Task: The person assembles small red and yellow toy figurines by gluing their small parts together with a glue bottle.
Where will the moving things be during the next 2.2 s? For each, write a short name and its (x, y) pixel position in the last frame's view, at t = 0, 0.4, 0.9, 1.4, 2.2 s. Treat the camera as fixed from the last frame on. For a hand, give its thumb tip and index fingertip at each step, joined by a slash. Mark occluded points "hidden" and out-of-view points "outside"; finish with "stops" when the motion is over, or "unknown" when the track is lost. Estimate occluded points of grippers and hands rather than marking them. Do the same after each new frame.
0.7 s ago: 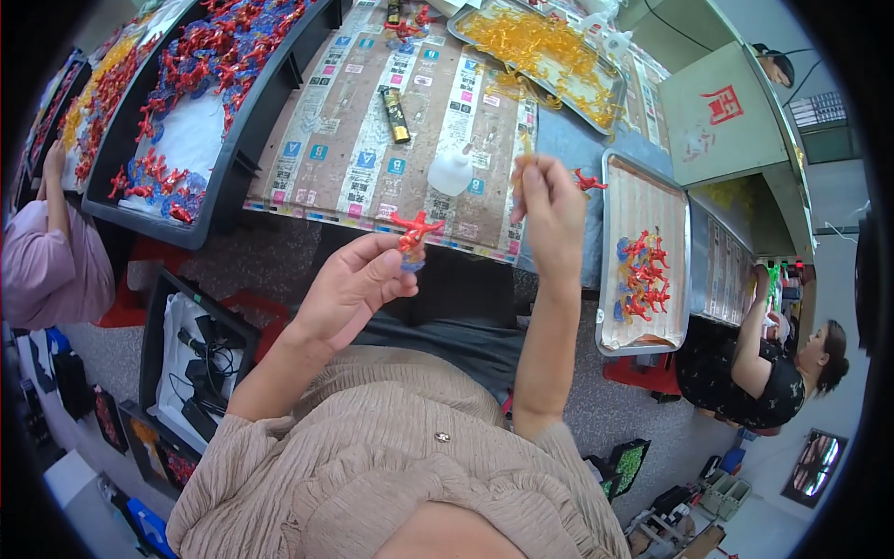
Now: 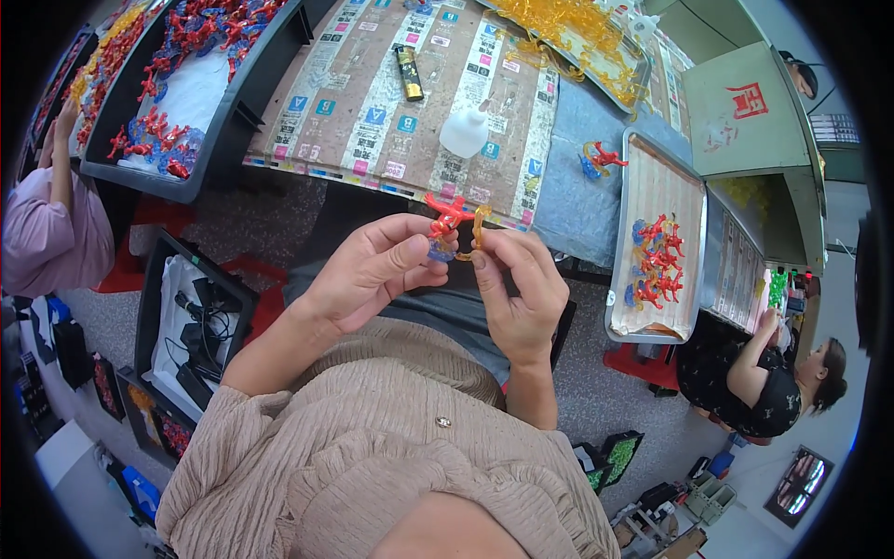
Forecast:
red figurine with blue base: (446, 226) (449, 236) (456, 241) (458, 240) (465, 253)
translucent yellow curved plastic piece: (476, 232) (470, 239) (456, 245) (450, 240) (444, 251)
left hand: (418, 238)/(441, 228) (426, 251)/(444, 237) (433, 257)/(448, 245) (438, 249)/(454, 247) (441, 266)/(462, 248)
right hand: (479, 253)/(487, 233) (474, 261)/(482, 241) (472, 265)/(471, 240) (472, 260)/(474, 241) (471, 277)/(478, 262)

